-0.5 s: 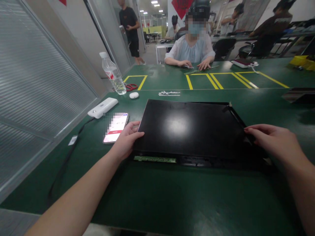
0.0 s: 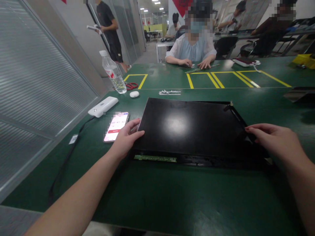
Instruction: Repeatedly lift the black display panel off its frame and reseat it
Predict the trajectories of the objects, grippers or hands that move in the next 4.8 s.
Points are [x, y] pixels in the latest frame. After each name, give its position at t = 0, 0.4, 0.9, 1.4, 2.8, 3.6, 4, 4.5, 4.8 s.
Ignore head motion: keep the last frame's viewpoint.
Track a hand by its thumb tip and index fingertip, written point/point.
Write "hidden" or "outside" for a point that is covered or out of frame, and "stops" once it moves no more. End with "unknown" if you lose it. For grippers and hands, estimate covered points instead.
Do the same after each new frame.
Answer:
left hand: [146, 131]/[143, 122] [147, 134]/[145, 126] [148, 134]/[146, 126] [148, 135]/[147, 127] [149, 138]/[147, 126] [156, 149]/[151, 126] [156, 150]/[151, 128] stops
right hand: [249, 130]/[248, 131] [248, 130]/[248, 130] [250, 130]/[248, 130] [250, 130]/[248, 130] [243, 134]/[244, 130] [237, 156]/[231, 128] stops

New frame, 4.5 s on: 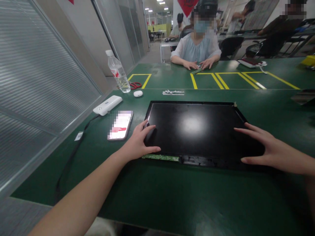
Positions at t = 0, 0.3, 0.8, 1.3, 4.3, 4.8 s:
left hand: [159, 149]/[155, 127] [160, 149]/[156, 127] [151, 141]/[149, 124] [150, 150]/[157, 136] [149, 131]/[152, 122] [149, 130]/[152, 123]
right hand: [241, 157]/[235, 130] [241, 156]/[235, 130] [245, 138]/[244, 127] [245, 138]/[243, 130] [247, 134]/[245, 131] [248, 134]/[245, 131]

